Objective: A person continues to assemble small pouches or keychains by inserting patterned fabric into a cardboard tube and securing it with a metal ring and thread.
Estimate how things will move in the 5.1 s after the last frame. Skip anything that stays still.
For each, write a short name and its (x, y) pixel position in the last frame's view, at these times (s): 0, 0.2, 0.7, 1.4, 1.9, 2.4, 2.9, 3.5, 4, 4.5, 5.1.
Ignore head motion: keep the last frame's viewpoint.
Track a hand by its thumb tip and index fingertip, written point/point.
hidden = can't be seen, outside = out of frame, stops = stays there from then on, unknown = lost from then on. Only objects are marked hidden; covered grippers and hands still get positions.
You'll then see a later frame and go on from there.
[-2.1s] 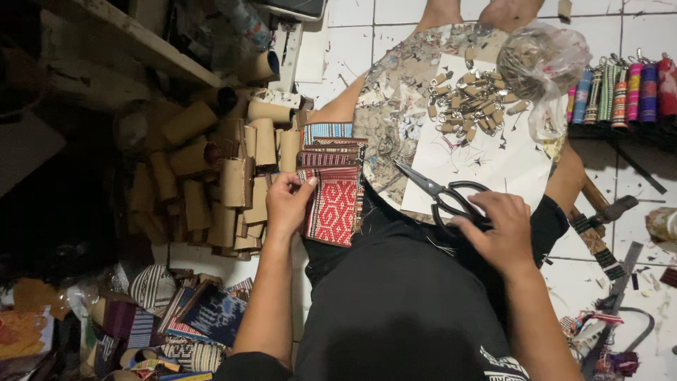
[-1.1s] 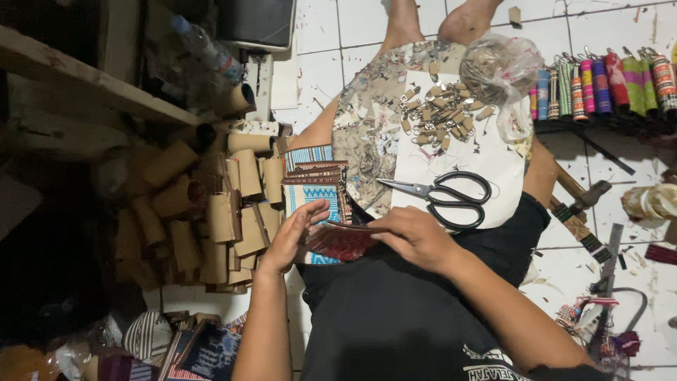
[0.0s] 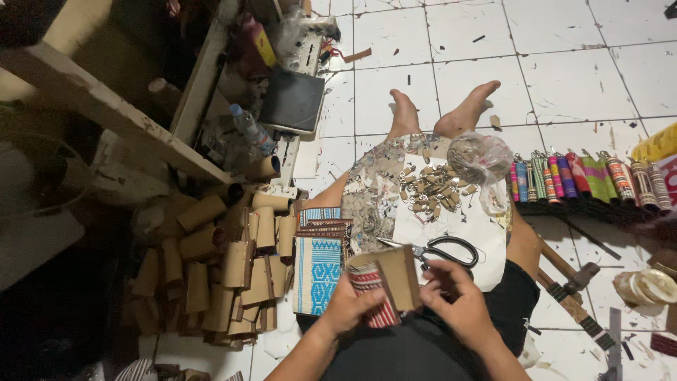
red patterned fabric pouch with tan lining: (383, 284) (397, 286) (396, 274) (393, 277) (399, 293) (399, 301) (400, 313) (400, 312) (399, 312) (402, 308) (399, 297)
left hand: (384, 293)/(385, 266) (396, 288)/(386, 253) (368, 260)/(371, 242) (388, 276)/(372, 246) (398, 283)/(391, 264) (395, 283)/(389, 274) (391, 278)/(392, 279) (396, 277)/(396, 275) (397, 283)/(397, 278) (392, 284)/(393, 282) (382, 281)/(388, 277)
right hand: (423, 294)/(426, 273) (428, 286)/(428, 275) (426, 291)/(433, 260) (425, 289)/(424, 268) (425, 280)/(424, 254) (410, 289)/(409, 266) (413, 281)/(409, 282) (412, 278)/(412, 281) (410, 279)/(410, 281) (417, 263)/(413, 261) (432, 222)/(435, 217)

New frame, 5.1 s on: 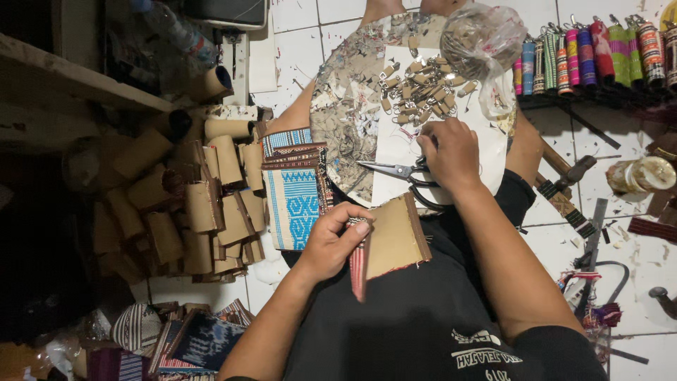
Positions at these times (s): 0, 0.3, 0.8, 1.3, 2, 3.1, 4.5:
red patterned fabric pouch with tan lining: (387, 241) (387, 243) (375, 256) (380, 263) (389, 220) (397, 219) (387, 234)
metal zipper slider with tan pull tab: hidden (437, 114) (427, 164) (408, 215) (447, 152) (454, 145) (454, 145)
left hand: (366, 226)/(372, 219) (363, 228)/(370, 229) (375, 226)/(377, 220) (389, 231)/(389, 224) (350, 208)/(350, 198) (332, 231)/(338, 194) (397, 254)/(386, 209)
right hand: (421, 139)/(424, 132) (428, 135)/(441, 134) (427, 168)/(434, 154) (407, 224)/(403, 211) (435, 150)/(439, 141) (455, 222)/(446, 203) (415, 220)/(403, 215)

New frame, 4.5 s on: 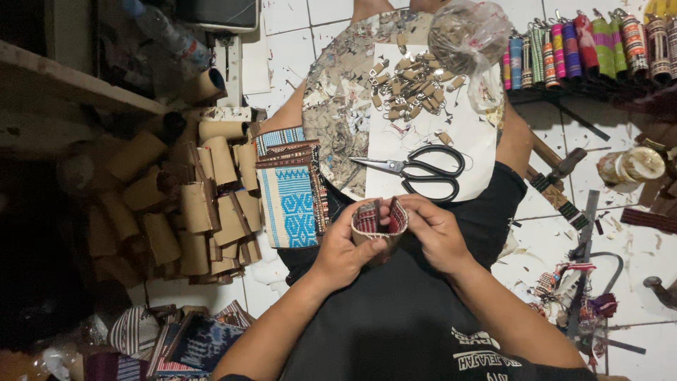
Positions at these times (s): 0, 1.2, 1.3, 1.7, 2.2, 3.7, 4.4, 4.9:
red patterned fabric pouch with tan lining: (379, 225) (376, 236) (377, 236) (377, 238) (377, 239) (389, 243) stops
metal zipper slider with tan pull tab: (444, 138) (444, 138) (444, 138) (444, 138) (441, 133) (406, 205) (401, 209) (400, 212)
left hand: (388, 244)/(378, 201) (374, 217)/(377, 208) (375, 216)/(376, 208) (372, 216)/(371, 207) (373, 216)/(373, 207) (388, 228)/(385, 216) stops
right hand: (406, 211)/(394, 207) (388, 233)/(386, 219) (388, 232)/(385, 221) (415, 194)/(413, 190) (436, 138)/(441, 134) (403, 212)/(399, 202) (400, 216)/(393, 208) (400, 218)/(392, 212)

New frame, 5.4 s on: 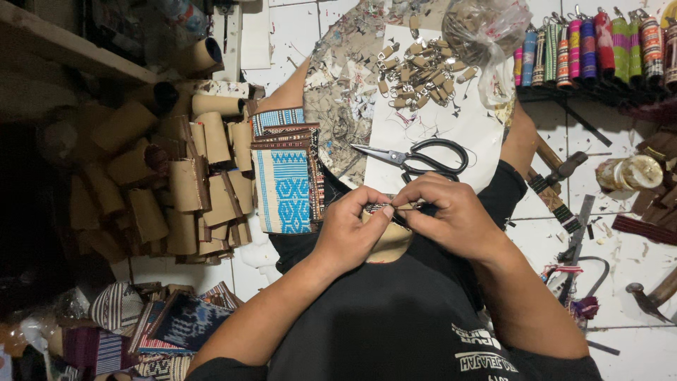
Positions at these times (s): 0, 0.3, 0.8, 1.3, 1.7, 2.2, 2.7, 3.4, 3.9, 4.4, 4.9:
metal zipper slider with tan pull tab: (403, 206) (399, 208) (387, 208) (378, 207) (368, 209) (382, 207) (382, 205) (384, 211) (389, 212) (393, 214) (397, 217)
left hand: (388, 212)/(388, 205) (385, 209)/(388, 203) (376, 206)/(380, 201) (368, 202)/(371, 197) (360, 205)/(362, 201) (375, 209)/(378, 203) (372, 206)/(374, 202) (375, 211)/(378, 205) (380, 212)/(385, 208) (385, 210)/(391, 208) (390, 215)/(396, 212)
right hand: (402, 212)/(395, 207) (400, 215)/(394, 208) (400, 215)/(396, 206) (399, 219)/(398, 196) (426, 216)/(416, 208) (408, 209)/(396, 203) (398, 212)/(391, 203) (400, 212)/(397, 208) (401, 219)/(405, 199) (405, 222)/(405, 199) (406, 226)/(404, 205)

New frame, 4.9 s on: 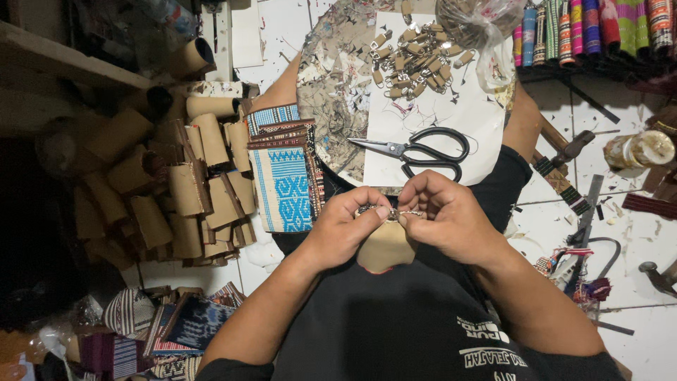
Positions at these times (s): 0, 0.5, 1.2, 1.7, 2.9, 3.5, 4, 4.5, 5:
left hand: (387, 210)/(393, 206) (383, 215)/(388, 205) (382, 223)/(385, 200) (378, 224)/(383, 203) (382, 222)/(391, 209) (383, 218)/(391, 211) (382, 222)/(390, 205) (382, 218)/(390, 212) (386, 222)/(389, 199)

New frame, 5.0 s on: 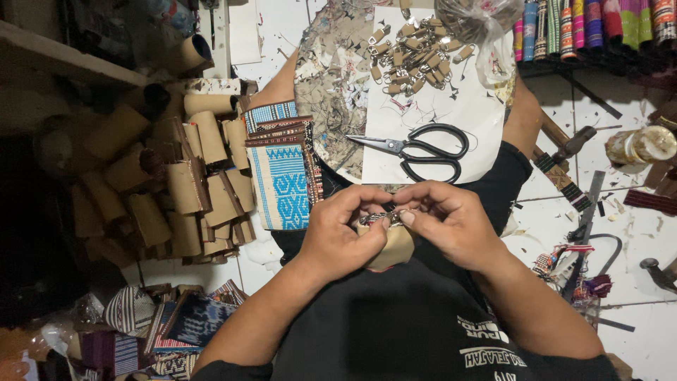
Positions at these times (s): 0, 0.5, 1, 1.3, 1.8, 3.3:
red patterned fabric pouch with tan lining: (390, 242) (392, 243) (385, 229) (386, 221) (394, 219) (387, 165)
metal zipper slider with tan pull tab: (392, 217) (389, 216) (387, 210) (391, 211) (400, 208) (433, 162)
left hand: (387, 221)/(390, 198) (386, 219)/(386, 205) (373, 210)/(369, 192) (381, 212)/(377, 193) (395, 208)/(396, 204) (370, 183)/(367, 174)
right hand: (403, 215)/(396, 198) (396, 221)/(396, 219) (406, 218)/(400, 203) (401, 208)/(395, 201) (396, 216)/(390, 202) (445, 155)/(435, 156)

